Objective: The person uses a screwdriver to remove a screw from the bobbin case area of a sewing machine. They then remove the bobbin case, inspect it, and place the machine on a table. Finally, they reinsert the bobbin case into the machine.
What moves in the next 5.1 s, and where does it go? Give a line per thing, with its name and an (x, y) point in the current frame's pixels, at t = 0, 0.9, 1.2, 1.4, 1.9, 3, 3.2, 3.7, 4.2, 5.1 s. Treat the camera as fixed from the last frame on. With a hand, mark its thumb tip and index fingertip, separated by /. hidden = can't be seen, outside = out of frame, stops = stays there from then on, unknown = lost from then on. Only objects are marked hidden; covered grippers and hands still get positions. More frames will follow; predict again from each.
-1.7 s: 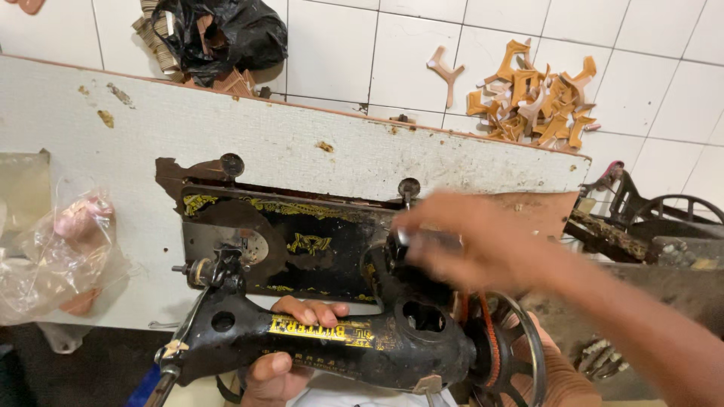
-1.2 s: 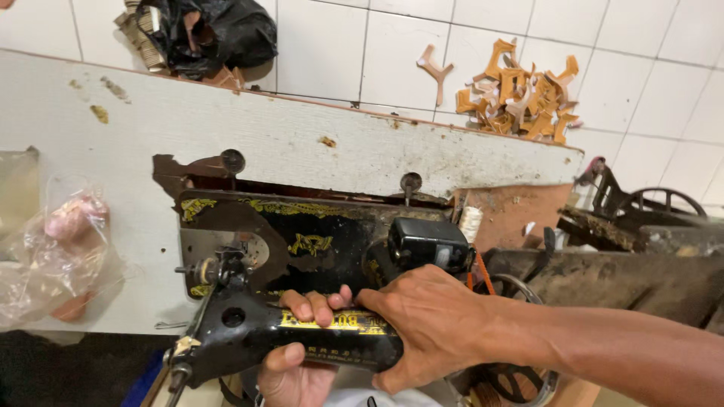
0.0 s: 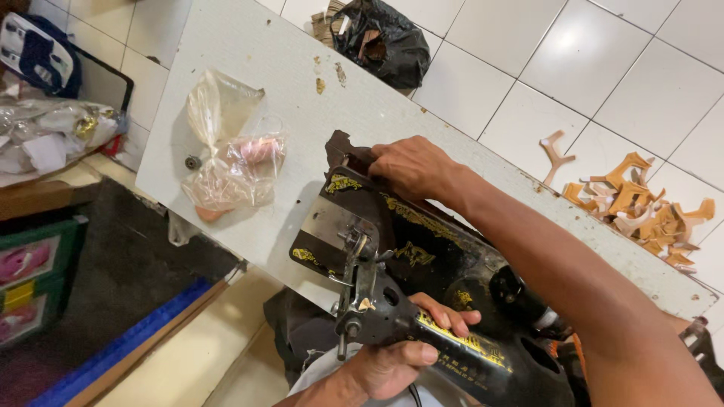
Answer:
black sewing machine: (441, 305) (432, 299) (430, 298) (423, 308) (405, 288) (388, 355) (411, 299) (442, 246) (458, 226) (458, 226)
metal slide plate: (328, 222) (325, 212) (323, 214) (319, 223) (313, 231) (323, 210) (324, 213) (327, 199) (332, 191) (332, 191)
left hand: (427, 350)/(437, 320) (416, 337)/(429, 310) (411, 321)/(425, 299) (410, 323)/(426, 298) (364, 352)/(380, 319) (311, 253)/(301, 219) (308, 250)/(301, 219) (308, 252)/(300, 220) (312, 263)/(305, 226) (212, 215)/(197, 195)
right hand: (390, 174)/(375, 177) (402, 181)/(373, 175) (423, 196)/(405, 174) (465, 272)/(459, 233) (431, 356)/(453, 289) (391, 369)/(407, 382) (432, 308)/(435, 318) (434, 288)/(448, 284) (336, 278)/(366, 257) (341, 275)/(345, 257)

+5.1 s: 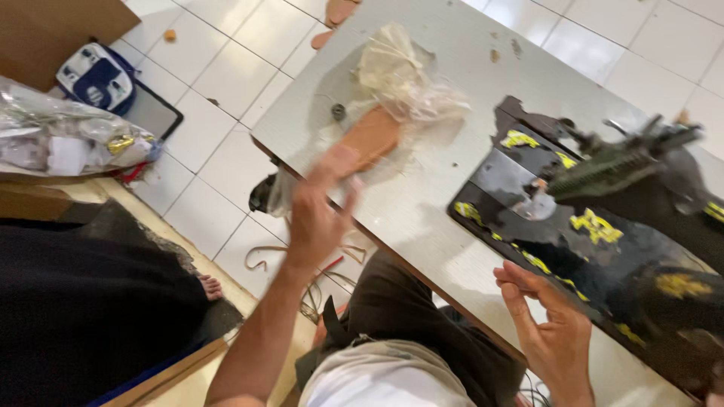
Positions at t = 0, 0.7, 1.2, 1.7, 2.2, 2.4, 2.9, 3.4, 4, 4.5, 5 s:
metal bobbin case: (338, 111) (347, 148) (439, 264) (439, 303) (454, 303) (460, 332) (482, 327) (485, 286) (416, 301) (426, 264) outside
left hand: (364, 185)/(359, 156) (335, 149)/(354, 153) (421, 243)/(448, 259) (442, 306)/(470, 293) (452, 304)/(462, 297) (455, 315)/(466, 320) (479, 341)/(494, 313) (486, 302)/(494, 273) (411, 314)/(421, 281) (419, 279)/(427, 250) outside/(448, 404)
right hand: (504, 286)/(506, 265) (454, 251)/(462, 222) (467, 310)/(456, 304) (632, 337)/(625, 329) (458, 324)/(474, 312) (473, 330)/(483, 325) (493, 356)/(497, 350) (424, 374)/(426, 361) (433, 262)/(446, 230) (460, 286)/(475, 260) (499, 285)/(503, 265)

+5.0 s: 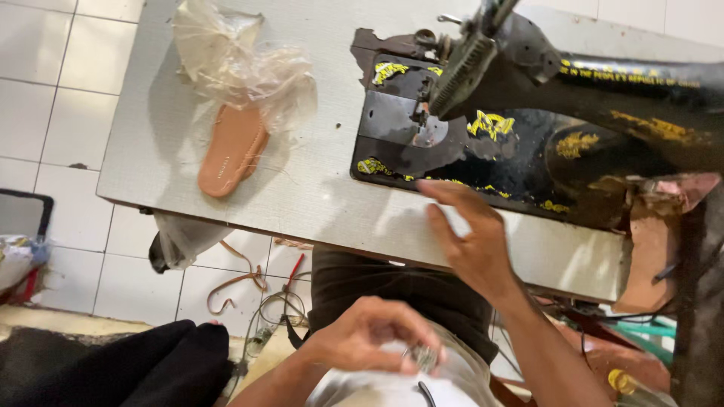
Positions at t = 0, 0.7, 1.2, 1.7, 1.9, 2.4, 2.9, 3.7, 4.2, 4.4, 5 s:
metal bobbin case: (423, 358) (340, 258) (363, 204) (409, 183) (410, 174) (412, 161) (412, 161) (409, 162) (420, 210) (399, 204) (394, 194)
metal slide plate: (387, 116) (387, 116) (387, 116) (387, 116) (387, 116) (392, 109) (362, 105) (351, 91) stops
left hand: (410, 369)/(427, 347) (338, 274)/(340, 243) (365, 222)/(366, 197) (402, 184)/(403, 169) (378, 156)/(373, 138) (370, 104)/(354, 81) (339, 103)/(331, 84) (364, 173)/(366, 156) (416, 221)/(429, 190) (404, 221)/(406, 194) (403, 209)/(407, 176)
right hand: (428, 212)/(423, 192) (374, 140)/(376, 113) (405, 162)/(399, 138) (408, 195)/(410, 165) (407, 184)/(408, 157) (623, 15)/(618, 20) (631, 28)/(614, 75) (403, 177)/(410, 149) (431, 217)/(411, 202) (419, 246)/(407, 245) (394, 318)/(383, 312)

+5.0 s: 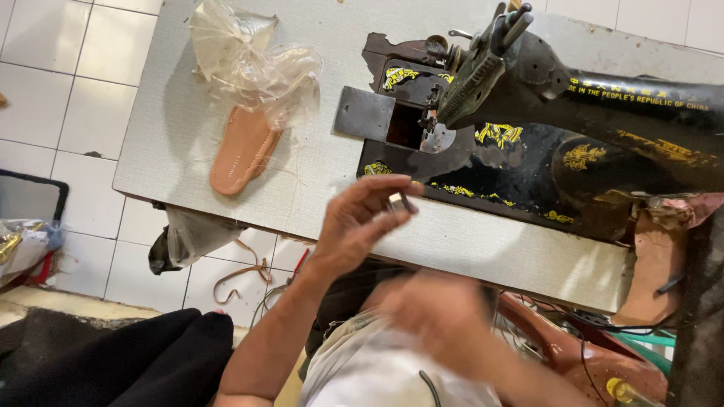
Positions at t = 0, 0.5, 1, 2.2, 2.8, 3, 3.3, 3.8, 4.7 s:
metal bobbin case: (397, 202) (400, 138) (407, 126) (417, 127) hidden hidden hidden hidden hidden
left hand: (405, 218)/(410, 185) (404, 153)/(404, 126) (411, 143)/(414, 114) (411, 139)/(417, 122) (408, 142)/(415, 126) (407, 141)/(414, 125) (404, 141)/(409, 131) (406, 142)/(407, 135) (406, 144)/(415, 136)
right hand: (391, 323)/(381, 317) (414, 287)/(410, 275) (428, 264)/(422, 254) (487, 203)/(480, 195) (488, 209)/(481, 200) (484, 207)/(477, 199) (482, 203)/(474, 197) (481, 206)/(475, 198) (471, 210)/(466, 199)

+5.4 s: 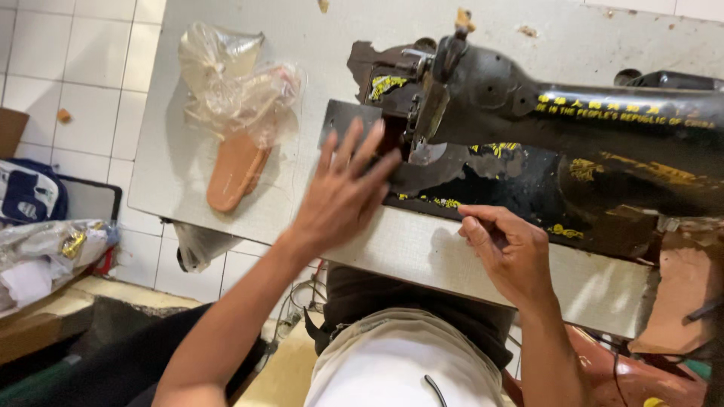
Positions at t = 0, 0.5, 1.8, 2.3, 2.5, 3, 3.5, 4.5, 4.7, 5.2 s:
clear bag with pink thread spool: (262, 96) (262, 96) (273, 103) (503, 224) (604, 238) outside outside (700, 211) (695, 205) outside
left hand: (392, 183)/(396, 159) (384, 157)/(386, 135) (132, 70)/(138, 67) (198, 138)/(140, 58) (397, 220)/(395, 93) outside outside outside/(720, 100) outside/(723, 101) outside
right hand: (469, 221)/(465, 209) (472, 221)/(468, 209) (295, 62)/(299, 62) (662, 95)/(683, 109) outside (581, 224)/(682, 165) outside outside outside outside

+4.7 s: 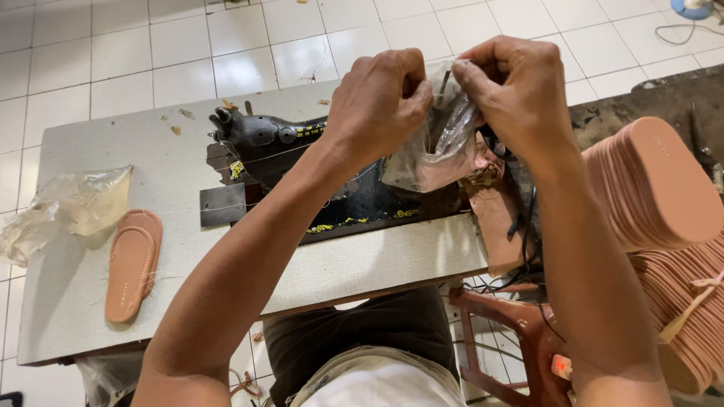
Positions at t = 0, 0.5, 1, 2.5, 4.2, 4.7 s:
knotted plastic bag of yellowish oil: (77, 207) (77, 207) (77, 207) (77, 207) (295, 23) hidden
left hand: (426, 87)/(420, 94) (469, 77)/(472, 64) (401, 70)/(398, 60) (230, 123)/(242, 109) outside unknown
right hand: (459, 70)/(460, 67) (487, 122)/(492, 109) (549, 172)/(550, 158) (290, 105)/(270, 102) outside outside

